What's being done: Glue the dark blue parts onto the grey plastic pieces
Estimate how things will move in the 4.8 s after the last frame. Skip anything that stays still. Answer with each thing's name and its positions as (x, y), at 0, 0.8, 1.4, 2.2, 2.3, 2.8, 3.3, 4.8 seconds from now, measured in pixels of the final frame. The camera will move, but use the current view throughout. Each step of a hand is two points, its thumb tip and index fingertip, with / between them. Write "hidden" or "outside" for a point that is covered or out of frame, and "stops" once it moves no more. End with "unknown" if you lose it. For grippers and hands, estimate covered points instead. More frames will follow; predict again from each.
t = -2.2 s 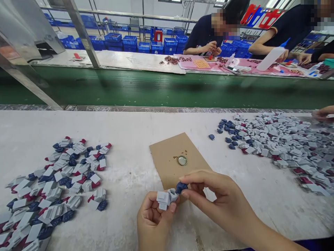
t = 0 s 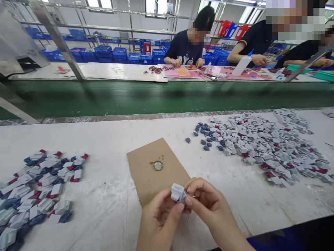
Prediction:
grey plastic piece: (178, 193) (115, 197) (115, 198) (118, 200) (118, 199) (120, 201) (131, 203) (98, 201)
dark blue part: (206, 148) (198, 152) (142, 196) (152, 193) (154, 183) (145, 168) (130, 189) (104, 207)
left hand: (179, 203)/(173, 189) (116, 200)/(123, 198) (116, 199)/(124, 199) (118, 201)/(125, 200) (119, 201)/(125, 201) (121, 203)/(124, 206) (135, 205)/(133, 197) (111, 192)/(109, 204)
right hand: (188, 196)/(189, 194) (197, 153)/(199, 152) (165, 169)/(167, 173) (160, 192)/(160, 196) (161, 182)/(161, 182) (156, 165)/(150, 165) (150, 189)/(144, 184) (227, 178)/(221, 167)

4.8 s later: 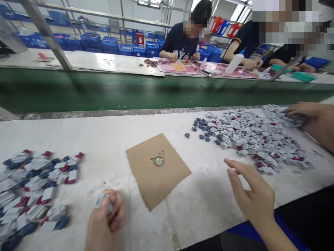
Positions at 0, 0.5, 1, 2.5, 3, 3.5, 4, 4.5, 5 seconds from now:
grey plastic piece: hidden (228, 145) (204, 180) (127, 187) (127, 190) (134, 198) (140, 200) (146, 206) (139, 207)
dark blue part: (187, 135) (187, 135) (187, 135) (178, 144) (159, 161) (147, 187) (151, 194) (159, 199) (163, 200)
right hand: (230, 171)/(224, 161) (223, 146)/(224, 141) (214, 184)/(208, 178) (178, 145)/(174, 145) (161, 162)/(153, 159) (150, 189)/(137, 183) (153, 197)/(147, 195) (162, 204)/(155, 201) (166, 204)/(162, 200)

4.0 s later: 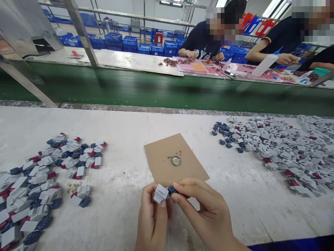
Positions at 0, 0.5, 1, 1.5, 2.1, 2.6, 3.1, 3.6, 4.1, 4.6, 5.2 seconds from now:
grey plastic piece: (161, 194) (168, 201) (165, 199) (167, 201) (173, 192) (166, 202) (172, 202) (173, 198) (175, 196) (187, 196) (192, 202)
dark blue part: (172, 190) (181, 197) (186, 198) (183, 195) (184, 190) (171, 220) (174, 216) (175, 211) (176, 208) (191, 211) (193, 214)
left hand: (163, 194)/(164, 191) (169, 201)/(168, 195) (173, 199)/(175, 208) (170, 199)/(173, 192) (175, 196)/(177, 189) (190, 213)/(175, 202) (190, 197)/(174, 206) (198, 196)/(173, 206) (195, 190)/(177, 204) (180, 190)/(185, 210) (182, 187)/(192, 203)
right hand: (176, 193)/(172, 190) (184, 202)/(182, 198) (190, 202)/(191, 198) (186, 200)/(185, 189) (188, 194)/(184, 188) (188, 227)/(179, 220) (218, 228)/(208, 211) (226, 218)/(215, 205) (205, 205)/(187, 185) (191, 165)/(170, 185) (207, 170)/(182, 193)

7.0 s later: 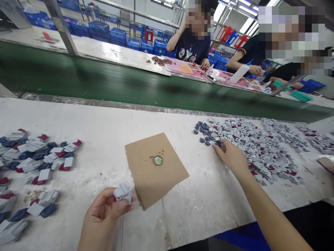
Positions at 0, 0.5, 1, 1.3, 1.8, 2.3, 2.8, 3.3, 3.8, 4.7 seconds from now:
grey plastic piece: (124, 192) (120, 194) (123, 193) (124, 194) (123, 193) (123, 193) (125, 192) (124, 192) (124, 192) (126, 201)
dark blue part: (219, 145) (223, 159) (216, 170) (176, 169) (168, 168) (174, 162) (178, 160) (162, 158) (160, 160) (139, 189)
left hand: (129, 195)/(122, 193) (122, 197)/(118, 194) (124, 198)/(120, 194) (126, 198)/(124, 196) (125, 196)/(124, 195) (124, 196)/(123, 195) (126, 195)/(124, 195) (126, 196)/(123, 194) (125, 196)/(123, 194) (138, 201)/(130, 201)
right hand: (215, 146)/(220, 144) (217, 158)/(216, 156) (213, 169)/(213, 168) (177, 171)/(168, 164) (169, 167)/(165, 166) (175, 156)/(172, 160) (178, 163)/(171, 145) (166, 160)/(158, 155) (162, 160)/(159, 161) (146, 190)/(141, 188)

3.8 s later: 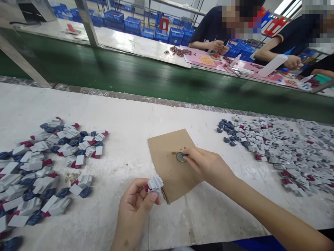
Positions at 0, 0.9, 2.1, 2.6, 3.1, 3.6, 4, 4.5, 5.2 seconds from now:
grey plastic piece: (155, 184) (161, 194) (163, 193) (155, 190) hidden hidden hidden hidden hidden
dark blue part: (184, 155) (175, 184) (162, 208) (154, 203) hidden hidden hidden hidden hidden
grey plastic piece: hidden hidden hidden hidden (269, 159) (230, 179) (191, 178) (197, 187) (140, 177)
left hand: (158, 188)/(154, 186) (174, 195)/(164, 194) (156, 179)/(170, 204) (142, 181)/(154, 201) unknown
right hand: (187, 156)/(182, 157) (180, 186)/(176, 183) (232, 186)/(226, 176) (247, 175)/(239, 168) (261, 157)/(265, 155) (229, 184)/(222, 167) (202, 185)/(198, 168) (209, 180)/(204, 173) (234, 147)/(232, 144)

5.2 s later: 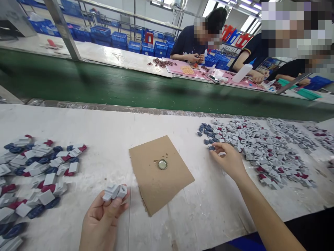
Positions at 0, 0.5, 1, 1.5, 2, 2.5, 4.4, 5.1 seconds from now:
grey plastic piece: (115, 192) (119, 197) (133, 205) (139, 213) (142, 200) (170, 222) hidden hidden
dark blue part: (211, 148) (166, 162) (154, 188) (147, 204) (150, 198) hidden hidden hidden
grey plastic piece: hidden hidden hidden hidden hidden hidden (245, 183) (187, 199)
left hand: (123, 195)/(116, 188) (125, 198)/(120, 195) (139, 206)/(131, 205) (150, 212)/(139, 212) (153, 203)/(147, 203) (170, 218)/(168, 219) (165, 200)/(161, 188) (185, 202)/(182, 195)
right hand: (212, 150)/(211, 146) (172, 165)/(166, 164) (162, 188)/(149, 184) (157, 202)/(142, 200) (163, 198)/(146, 186) (160, 162)/(149, 208) (245, 186)/(242, 179) (206, 177)/(200, 163)

